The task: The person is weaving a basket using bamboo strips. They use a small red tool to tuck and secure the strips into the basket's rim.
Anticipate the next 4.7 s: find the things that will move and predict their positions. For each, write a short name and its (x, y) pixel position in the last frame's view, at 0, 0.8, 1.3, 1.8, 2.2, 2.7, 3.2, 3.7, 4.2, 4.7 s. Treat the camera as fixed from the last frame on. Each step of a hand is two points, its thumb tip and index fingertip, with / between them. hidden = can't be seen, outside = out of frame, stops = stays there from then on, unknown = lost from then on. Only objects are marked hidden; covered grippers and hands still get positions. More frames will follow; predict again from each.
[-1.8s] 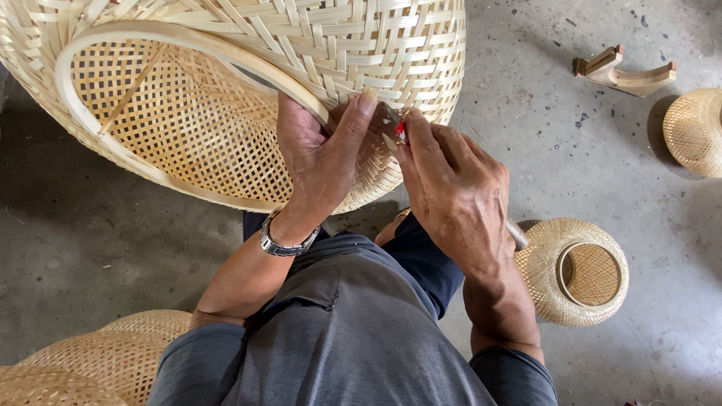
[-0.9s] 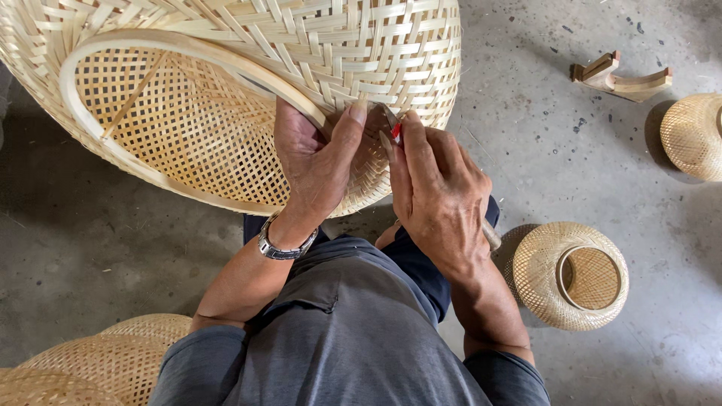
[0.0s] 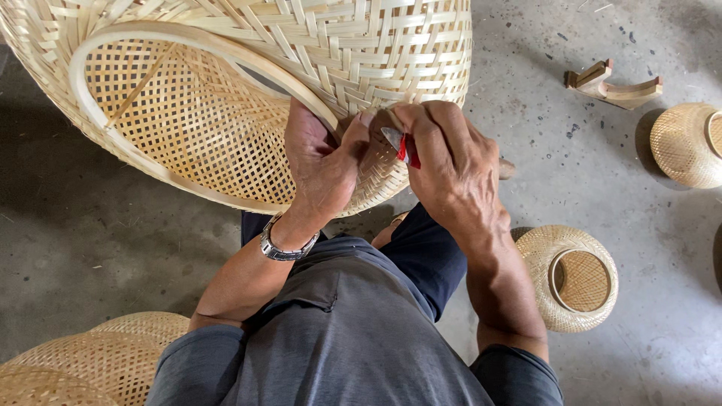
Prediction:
large woven bamboo basket: (243, 92) (246, 92) (249, 81) (261, 78) (255, 81) (251, 80) stops
knife tool with red band: (446, 151) (476, 161) (436, 175) (454, 176) (447, 173) (446, 172) (430, 175) (441, 167) (439, 168) (453, 180)
left hand: (368, 117)/(347, 92) (356, 96)/(339, 75) (374, 79)/(350, 49) (383, 87)/(354, 60) (385, 94)/(353, 61) (383, 93)/(350, 60) (382, 95)/(350, 68) (382, 103)/(347, 66) (368, 97)/(344, 74) (373, 99)/(347, 69)
right hand: (414, 132)/(408, 106) (429, 117)/(465, 88) (435, 128)/(446, 100) (431, 147)/(441, 112) (410, 145)/(420, 121) (409, 141)/(420, 124) (399, 146)/(413, 124) (404, 133)/(412, 117) (403, 128)/(412, 111) (418, 150)/(426, 126)

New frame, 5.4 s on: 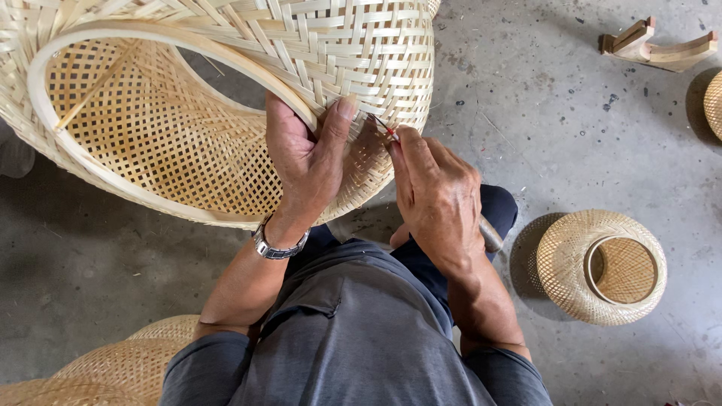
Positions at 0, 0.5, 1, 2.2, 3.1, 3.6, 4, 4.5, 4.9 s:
knife tool with red band: (434, 182) (439, 180) (432, 177) (432, 178) (430, 169) (423, 172) (462, 156) stops
left hand: (344, 108)/(317, 81) (347, 104)/(318, 86) (349, 107)/(320, 87) (348, 108)/(322, 91) (346, 120)/(322, 96) (328, 78)/(312, 44) (331, 85)/(312, 49) (330, 90)/(306, 45) (332, 92)/(315, 52)
right hand: (393, 149)/(400, 133) (401, 151)/(407, 133) (390, 146)/(398, 130) (389, 146)/(399, 129) (387, 142)/(386, 121) (370, 146)/(385, 121) (401, 141)/(426, 88) (392, 134)/(389, 84) (391, 137)/(387, 90)

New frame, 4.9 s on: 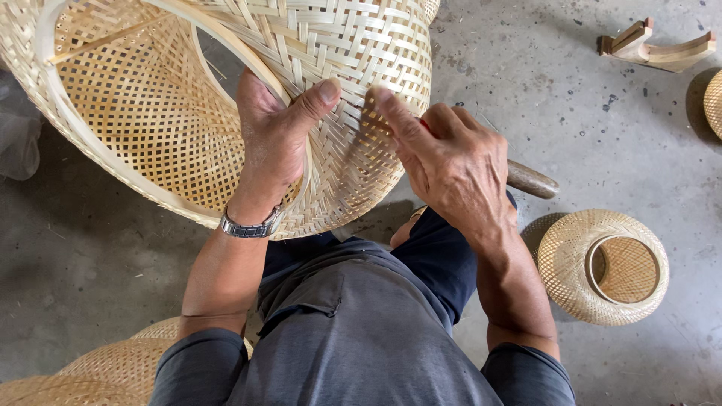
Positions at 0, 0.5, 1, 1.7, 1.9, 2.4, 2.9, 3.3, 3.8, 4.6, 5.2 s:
large woven bamboo basket: (223, 99) (215, 99) (208, 92) stops
knife tool with red band: (463, 153) (420, 177) (466, 183) (424, 171) (427, 169) (431, 170) (419, 171) (429, 169) (429, 169) (421, 168) (422, 162)
left hand: (331, 92)/(313, 52) (342, 90)/(325, 52) (336, 80)/(319, 39) (337, 97)/(332, 79) (341, 102)/(339, 93) (344, 101)/(336, 94) (338, 101)/(332, 93) (325, 100)/(318, 96) (330, 104)/(314, 87) (331, 108)/(311, 88) (337, 111)/(314, 83)
right hand: (389, 137)/(385, 90) (367, 163)/(367, 130) (449, 140)/(448, 134) (384, 148)/(387, 127) (382, 143)/(387, 122) (384, 143)/(391, 121) (379, 145)/(387, 120) (387, 142)/(394, 120) (376, 142)/(384, 119) (382, 142)/(388, 124) (375, 136)/(380, 105)

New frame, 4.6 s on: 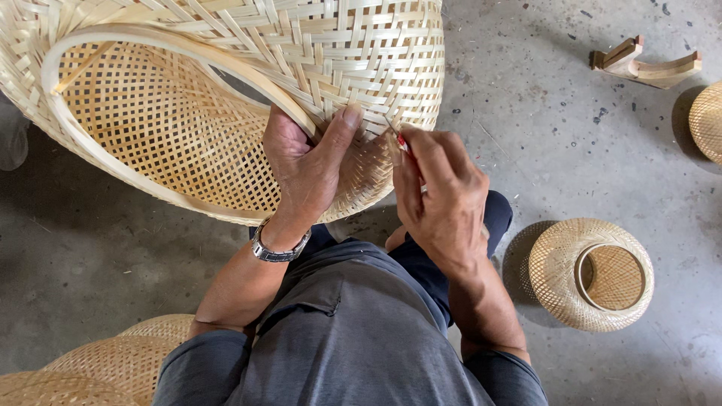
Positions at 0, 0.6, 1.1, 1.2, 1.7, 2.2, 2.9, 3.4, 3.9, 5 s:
knife tool with red band: (434, 177) (435, 171) (436, 165) (436, 166) (438, 168) (449, 183) (455, 187) (458, 189) (454, 189) (433, 166)
left hand: (349, 115)/(330, 94) (355, 118)/(333, 90) (351, 123)/(331, 94) (346, 120)/(335, 102) (350, 106)/(345, 100) (353, 109)/(346, 108) (363, 112)/(355, 113) (364, 115)/(358, 121) (364, 115)/(356, 118) (347, 106)/(346, 124)
right hand: (396, 150)/(404, 133) (389, 143)/(397, 114) (392, 140)/(391, 120) (394, 146)/(394, 122) (396, 143)/(400, 121) (424, 154)/(427, 128) (400, 154)/(412, 142) (397, 155)/(410, 145) (396, 149)/(410, 146) (392, 145)/(397, 122)

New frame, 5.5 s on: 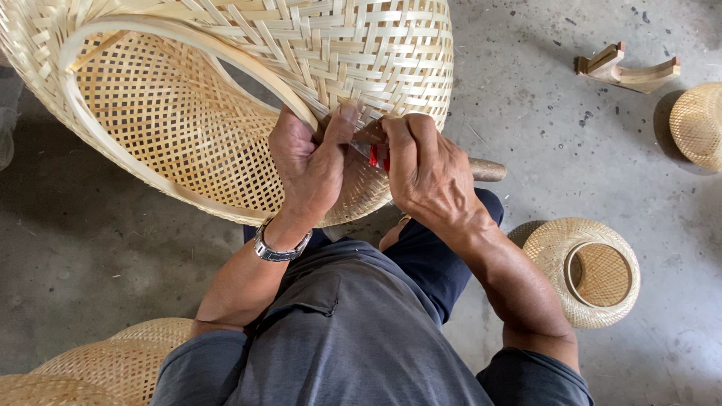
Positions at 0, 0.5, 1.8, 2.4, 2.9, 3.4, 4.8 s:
knife tool with red band: (426, 162) (453, 173) (445, 177) (451, 157) (428, 167) (446, 171) (430, 182)
left hand: (349, 108)/(338, 113) (330, 114)/(323, 93) (356, 99)/(323, 66) (358, 102)/(321, 65) (370, 111)/(329, 71) (357, 110)/(312, 69) (352, 114)/(315, 79)
right hand: (396, 140)/(393, 113) (415, 132)/(438, 104) (407, 135)/(414, 121) (405, 138)/(406, 117) (391, 156)/(402, 125) (413, 153)/(425, 113) (389, 158)/(401, 132)

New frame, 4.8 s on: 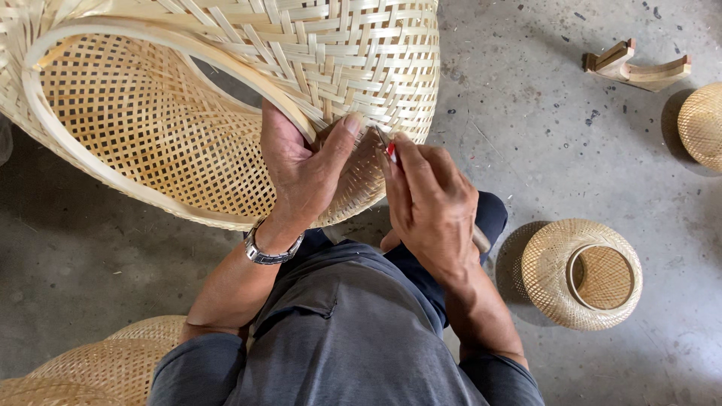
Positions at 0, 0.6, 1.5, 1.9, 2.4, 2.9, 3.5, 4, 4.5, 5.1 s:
knife tool with red band: (430, 189) (434, 177) (435, 161) (453, 168) (432, 166) (434, 169) (422, 170) (426, 179) (421, 161) (418, 166)
left hand: (350, 121)/(313, 86) (356, 123)/(316, 84) (338, 86)/(306, 42) (328, 69)/(294, 35) (346, 97)/(317, 69) (349, 101)/(318, 65) (345, 100)/(316, 72) (341, 104)/(314, 80) (348, 104)/(316, 77) (320, 103)/(317, 94)
right hand: (388, 165)/(401, 139) (392, 152)/(395, 122) (389, 137)/(399, 113) (434, 137)/(428, 119) (392, 140)/(397, 122) (390, 141)/(396, 126) (386, 142)/(395, 118) (389, 144)/(403, 122) (382, 136)/(385, 112) (389, 143)/(386, 118)

